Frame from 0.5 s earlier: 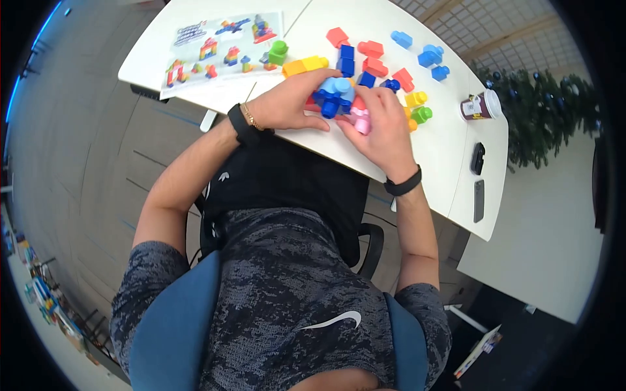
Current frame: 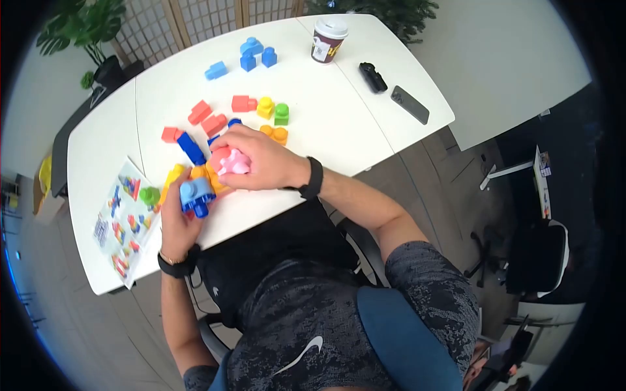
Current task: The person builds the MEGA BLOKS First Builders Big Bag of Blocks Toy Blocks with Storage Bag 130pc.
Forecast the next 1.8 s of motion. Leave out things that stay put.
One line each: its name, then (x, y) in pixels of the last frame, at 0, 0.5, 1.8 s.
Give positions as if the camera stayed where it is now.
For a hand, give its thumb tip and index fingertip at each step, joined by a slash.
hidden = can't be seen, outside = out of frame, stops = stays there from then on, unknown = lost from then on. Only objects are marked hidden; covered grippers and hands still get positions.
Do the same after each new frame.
pink flower-shaped block on coral block: (231, 161) (295, 134) (288, 135)
block assembly with light and dark blue top: (198, 195) (200, 198) (208, 203)
left hand: (206, 198)/(190, 169) (201, 208)/(188, 171) (217, 218)/(201, 172)
right hand: (224, 179)/(215, 148) (295, 139)/(292, 119) (223, 213)/(215, 194)

